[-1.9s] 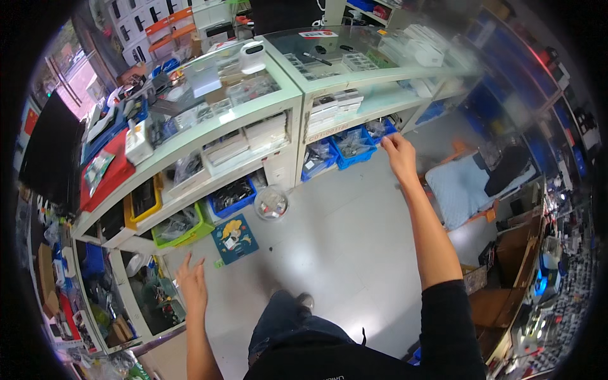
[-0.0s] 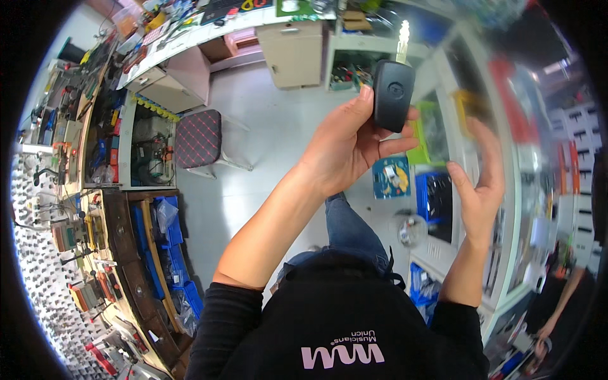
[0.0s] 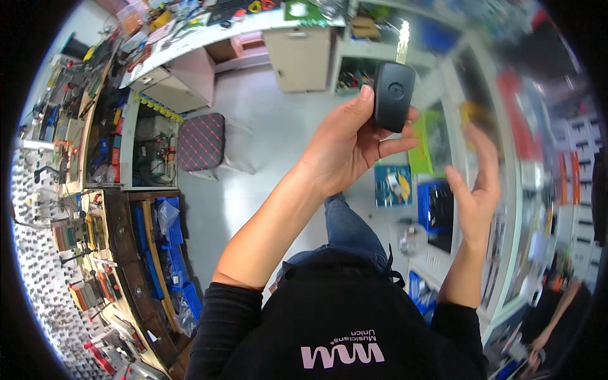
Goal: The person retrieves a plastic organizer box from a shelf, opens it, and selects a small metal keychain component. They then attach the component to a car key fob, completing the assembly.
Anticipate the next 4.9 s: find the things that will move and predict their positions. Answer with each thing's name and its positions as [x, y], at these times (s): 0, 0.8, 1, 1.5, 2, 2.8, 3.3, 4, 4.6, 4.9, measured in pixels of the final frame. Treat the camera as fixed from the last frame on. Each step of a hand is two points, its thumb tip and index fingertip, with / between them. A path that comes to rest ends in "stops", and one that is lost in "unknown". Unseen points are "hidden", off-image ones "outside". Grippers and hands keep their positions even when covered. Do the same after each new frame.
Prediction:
black car key with metal blade: [394, 93] outside hidden outside outside outside outside outside outside outside
left hand: [364, 86]/[405, 94] [163, 4]/[166, 5] outside outside outside outside outside outside outside outside
right hand: [449, 174]/[469, 135] outside outside outside outside outside outside outside outside outside

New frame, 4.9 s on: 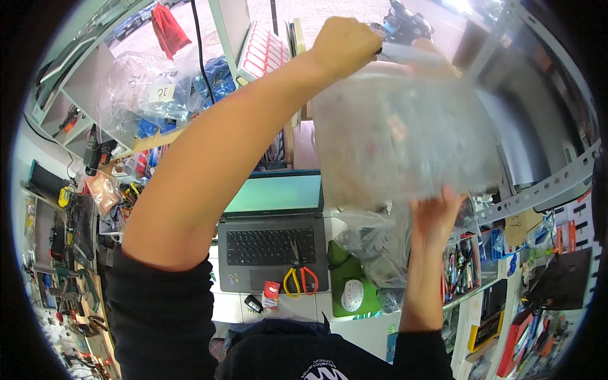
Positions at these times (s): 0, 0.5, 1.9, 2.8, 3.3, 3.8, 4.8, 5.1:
black car key with metal blade: [378, 49] [310, 117] [168, 278] hidden hidden hidden hidden hidden
large translucent organizer box with hinged lid: [404, 141] [377, 293] [216, 324] [189, 324] [159, 292] [167, 293] stops
left hand: [374, 61]/[366, 48] [298, 153]/[283, 136] [173, 276]/[169, 271] [150, 322]/[159, 309] [128, 320]/[132, 314] stops
right hand: [443, 185]/[440, 172] [407, 339]/[407, 308] [224, 352]/[236, 338] [206, 353]/[218, 333] [203, 270]/[203, 267] stops

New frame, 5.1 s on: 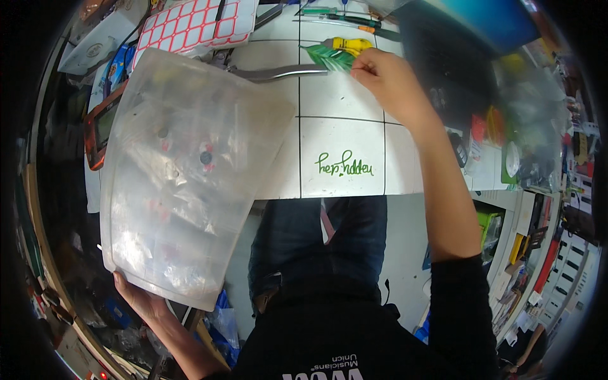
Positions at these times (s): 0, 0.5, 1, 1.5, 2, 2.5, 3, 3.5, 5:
large translucent organizer box with hinged lid: [190, 176] [195, 173] [179, 163] [540, 177] [503, 332] [482, 354] [472, 358] [469, 361] [407, 231]
left hand: [114, 271]/[120, 247] [115, 268]/[123, 245] [97, 261]/[108, 236] [565, 186]/[541, 133] [532, 315]/[528, 309] [504, 341]/[503, 336] [482, 370]/[480, 362] [472, 379]/[470, 372] [288, 291]/[286, 282]
right hand: [363, 70]/[365, 69] [370, 65]/[370, 65] [377, 52]/[374, 50] [523, 310]/[523, 301] outside outside [481, 364]/[480, 361] [477, 375]/[478, 372] [452, 240]/[445, 205]

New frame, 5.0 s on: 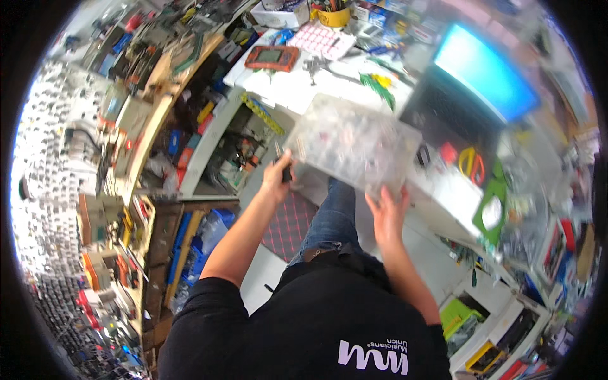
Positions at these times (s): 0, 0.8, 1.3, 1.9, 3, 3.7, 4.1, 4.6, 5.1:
black car key with metal blade: [286, 171] [279, 107] [276, 122] [292, 127] [284, 115] [301, 128] [293, 102] [308, 4] [335, 7]
large translucent organizer box with hinged lid: [353, 144] [338, 109] [333, 112] [345, 110] [348, 106] [353, 109] [353, 106] [353, 109] [349, 121]
left hand: [288, 154]/[289, 160] [287, 103]/[290, 103] [283, 114]/[284, 113] [299, 115]/[296, 119] [302, 119]/[293, 108] [297, 121]/[305, 120] [297, 102]/[305, 95] [320, 13]/[322, 4] [342, 12]/[339, 6]
right hand: [386, 189]/[399, 182] [365, 171]/[367, 168] [382, 162]/[376, 164] [378, 157]/[373, 160] [371, 151]/[375, 150] [365, 148]/[368, 145] [341, 139]/[347, 126] [338, 136]/[343, 128] [424, 157]/[437, 153]

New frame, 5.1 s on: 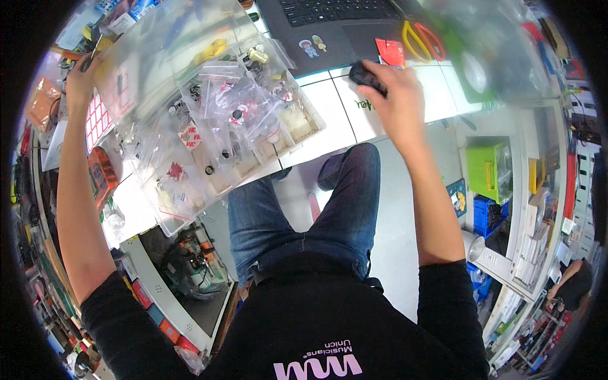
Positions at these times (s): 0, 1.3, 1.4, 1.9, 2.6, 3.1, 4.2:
black car key with metal blade: [87, 63] [151, 230] [149, 234] [143, 219] [126, 245] [143, 240] [155, 216]
large translucent organizer box with hinged lid: [228, 133] [223, 144] stops
clear zip bag with round emblems: [237, 109] [237, 109] [237, 109] [257, 104] hidden hidden hidden
clear zip bag with small dark metal parts: hidden [149, 152] [149, 152] [149, 152] [149, 152] [149, 152] [151, 125]
left hand: [97, 56]/[91, 56] [119, 236]/[146, 196] [117, 238]/[144, 198] [115, 223]/[141, 187] [130, 239]/[121, 225] [168, 232]/[139, 218] [178, 210]/[150, 200]
right hand: [367, 86]/[375, 65] [299, 121]/[282, 79] [266, 130]/[234, 95] [274, 111]/[261, 82] [242, 97]/[229, 75] [205, 185]/[185, 182] [150, 104]/[159, 97]

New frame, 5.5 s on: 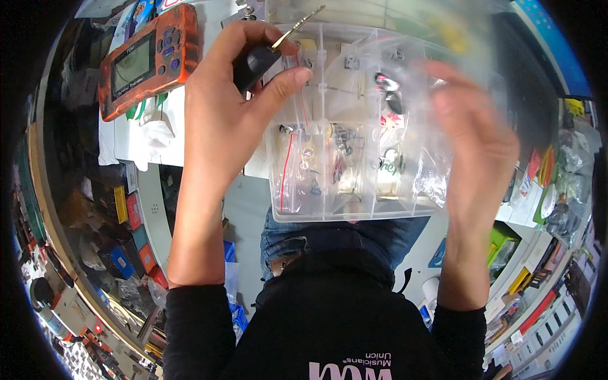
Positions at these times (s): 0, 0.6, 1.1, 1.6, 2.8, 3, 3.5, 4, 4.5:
black car key with metal blade: [257, 64] [303, 35] [323, 33] [402, 177] [365, 166] [365, 164] [324, 106] [419, 163] [344, 90]
clear zip bag with round emblems: hidden hidden [461, 128] [486, 116] [484, 148] [475, 160] hidden hidden hidden
clear zip bag with small dark metal parts: [385, 81] [360, 82] [351, 86] [343, 80] [343, 80] [343, 80] hidden hidden hidden
clear zip bag with white paper label: [431, 171] [431, 171] [431, 171] [430, 156] [416, 139] [416, 142] [426, 134] [446, 135] [444, 146]
left hand: [303, 75]/[276, 43] [350, 58]/[334, 22] [360, 62]/[366, 31] [384, 189]/[408, 174] [363, 194]/[406, 156] [365, 184]/[404, 154] [378, 139]/[363, 87] [394, 155]/[408, 133] [376, 111]/[365, 86]
right hand: [425, 109]/[425, 95] [438, 83]/[421, 64] [455, 125]/[468, 91] [490, 138]/[503, 112] [473, 171]/[493, 135] [452, 184]/[466, 147] [445, 176]/[454, 151] [447, 158]/[449, 147] [473, 161]/[468, 148]

